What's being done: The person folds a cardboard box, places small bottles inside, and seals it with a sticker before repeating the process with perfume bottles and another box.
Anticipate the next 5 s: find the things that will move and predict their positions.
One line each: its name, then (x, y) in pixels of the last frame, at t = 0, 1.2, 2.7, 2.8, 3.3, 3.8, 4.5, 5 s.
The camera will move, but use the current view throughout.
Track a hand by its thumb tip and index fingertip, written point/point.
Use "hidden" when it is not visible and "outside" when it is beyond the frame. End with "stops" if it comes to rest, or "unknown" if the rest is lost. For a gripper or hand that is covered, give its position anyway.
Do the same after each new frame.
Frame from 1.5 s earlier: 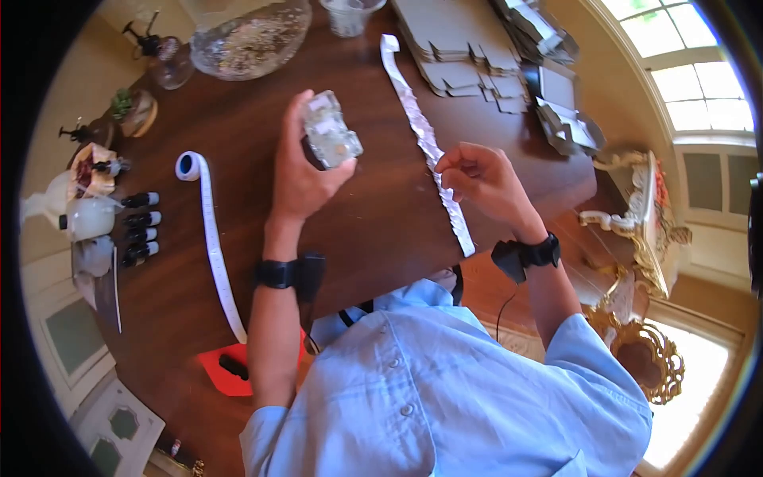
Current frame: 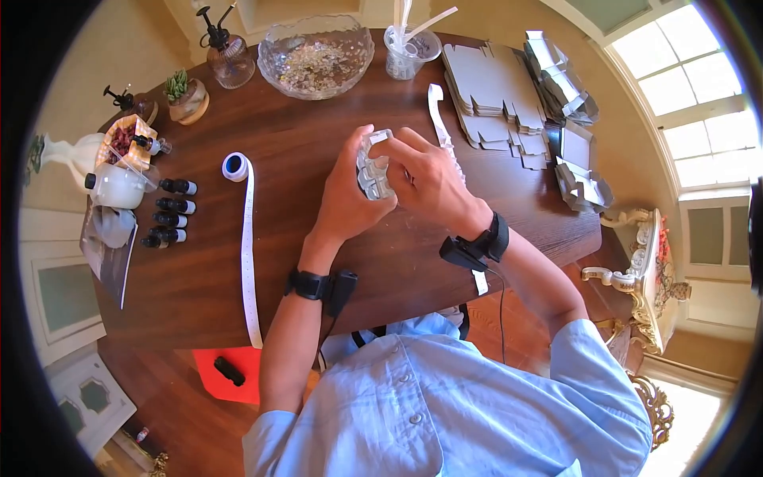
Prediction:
right hand: (394, 166)/(379, 157) (392, 163)/(385, 159) (392, 162)/(393, 152) (392, 163)/(392, 153) (382, 159)/(385, 153) (414, 159)/(414, 153) (491, 230)/(487, 225) (483, 232)/(484, 229)

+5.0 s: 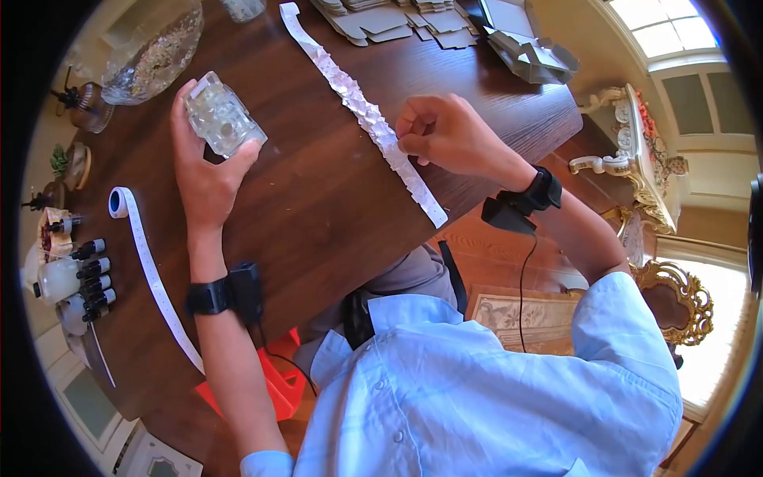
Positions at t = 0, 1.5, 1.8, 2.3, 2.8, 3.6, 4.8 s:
small white sticker: (399, 145) (392, 138) (389, 135) (387, 138) (378, 135) hidden hidden
right hand: (405, 142)/(406, 137) (395, 134)/(392, 132) (391, 133)/(392, 133) (395, 130)/(399, 123) (386, 124)/(398, 125) (361, 105)/(361, 103) (205, 84)/(208, 75)

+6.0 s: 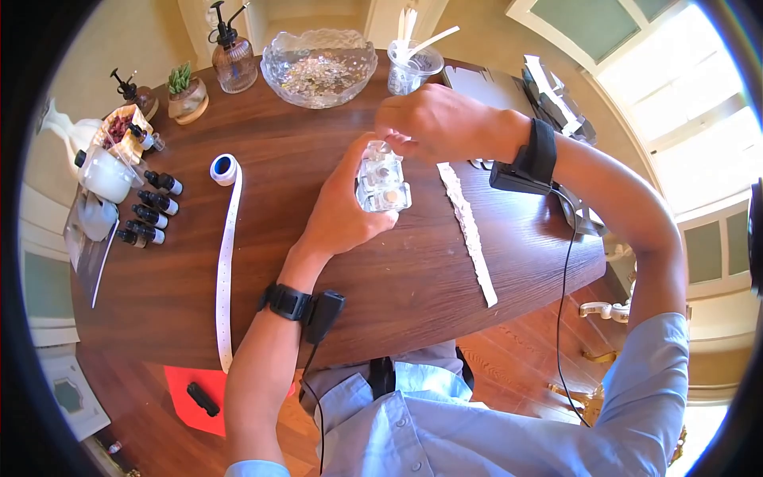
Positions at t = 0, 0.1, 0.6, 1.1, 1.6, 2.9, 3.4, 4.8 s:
bunch of clear glass perfume bottles: (383, 178) (383, 177) (378, 175) (376, 175) (376, 176) (337, 147) (327, 129) (330, 130)
small white sticker: (386, 140) (407, 154) (485, 216) hidden hidden hidden hidden hidden
left hand: (393, 218)/(380, 135) (393, 218)/(380, 136) (393, 210)/(383, 136) (391, 211)/(383, 139) (391, 211)/(383, 138) (363, 173)/(321, 111) (358, 139)/(295, 107) (359, 168)/(276, 133)
right hand: (395, 139)/(392, 132) (398, 130)/(396, 123) (495, 216)/(495, 212) (480, 223)/(483, 218) (489, 235)/(479, 226) (480, 177)/(464, 176) (488, 171)/(478, 170) (482, 174)/(473, 176)

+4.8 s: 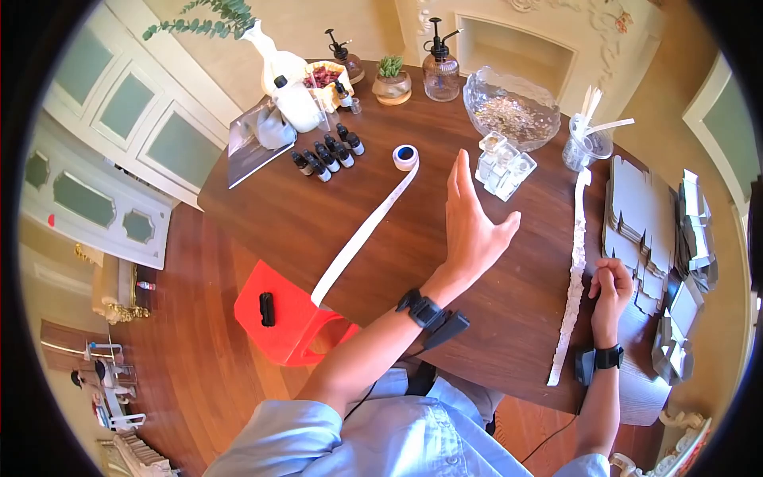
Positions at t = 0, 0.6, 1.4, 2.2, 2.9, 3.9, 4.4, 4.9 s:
gray folding cardboard box: (676, 334) (676, 334) (676, 334) (679, 332) (484, 305) (475, 281) (484, 293) (478, 300)
left hand: (511, 212)/(460, 152) (480, 237)/(472, 220) (471, 228)/(464, 230) (484, 238)/(473, 238) (453, 350)/(458, 287) (453, 320)/(456, 314) (460, 337)/(452, 254) (445, 350)/(483, 318)
right hand: (604, 267)/(596, 266) (604, 270)/(596, 265) (611, 275)/(607, 267) (678, 370)/(680, 361) (537, 369)/(532, 347) (515, 339)/(511, 328) (503, 339)/(494, 340) (508, 333)/(495, 339)

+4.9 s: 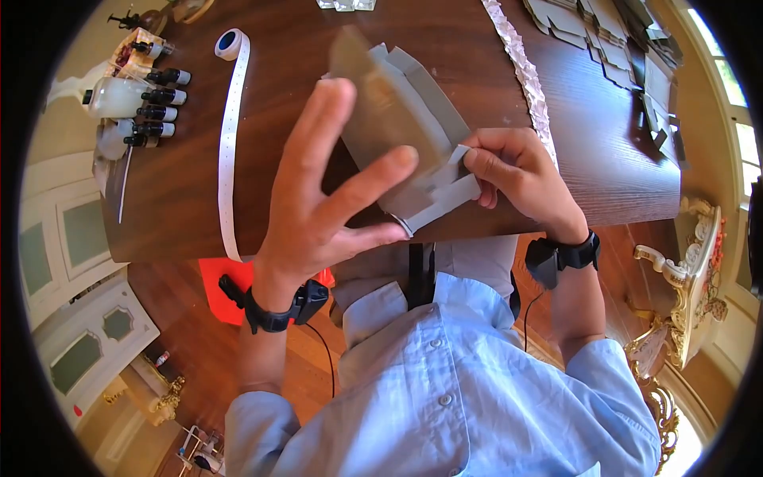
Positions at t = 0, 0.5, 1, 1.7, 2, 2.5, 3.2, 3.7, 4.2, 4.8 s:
gray folding cardboard box: (399, 134) (406, 134) (392, 136) (366, 130) (370, 126) (404, 113) (404, 112) (406, 113) stops
left hand: (394, 223)/(404, 149) (383, 205)/(448, 123) (374, 202)/(391, 137) (368, 181)/(304, 120) (370, 169)/(294, 115) (396, 167)/(413, 111) (406, 163)/(435, 107) (401, 161)/(425, 102) (403, 170)/(423, 103) (404, 175)/(418, 104)
right hand: (466, 157)/(453, 173) (467, 159)/(454, 160) (475, 156)/(456, 162) (489, 161)/(445, 161) (486, 171)/(445, 172) (480, 154)/(451, 135) (450, 196)/(454, 162) (453, 176)/(458, 169) (452, 162)/(461, 161) (446, 163)/(456, 149)

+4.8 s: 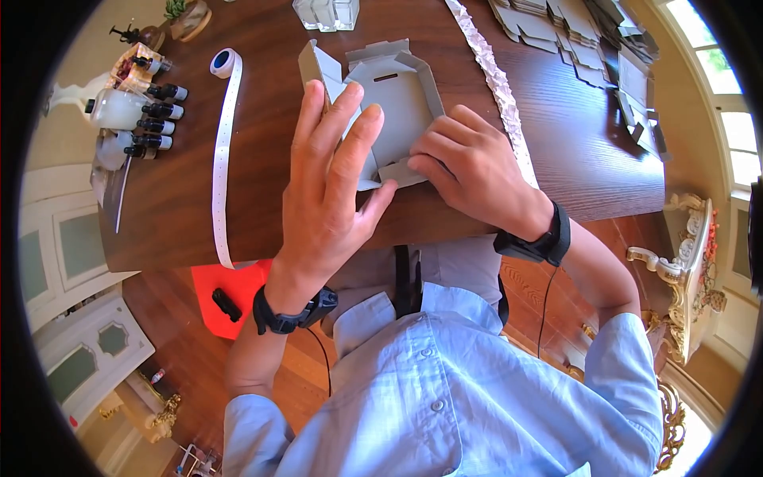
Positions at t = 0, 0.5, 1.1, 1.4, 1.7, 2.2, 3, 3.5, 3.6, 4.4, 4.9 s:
gray folding cardboard box: (384, 118) (385, 117) (390, 117) (393, 120) (391, 117) (389, 98) (409, 90) (402, 83) (385, 77) (400, 45) (397, 66)
left hand: (381, 179)/(383, 109) (383, 177)/(388, 110) (388, 182)/(400, 115) (389, 186)/(394, 117) (389, 197)/(331, 102) (378, 167)/(346, 98) (384, 161)/(361, 95) (362, 124)/(359, 79) (346, 113)/(341, 67) (342, 54)/(357, 33) (352, 54)/(366, 48)
right hand: (420, 167)/(428, 153) (423, 183)/(403, 155) (408, 192)/(406, 170) (405, 198)/(407, 178) (398, 194)/(396, 172) (408, 168)/(399, 152) (388, 153)/(397, 148) (412, 109)/(389, 110) (488, 76)/(466, 68) (478, 51)/(438, 39) (458, 66)/(437, 71)

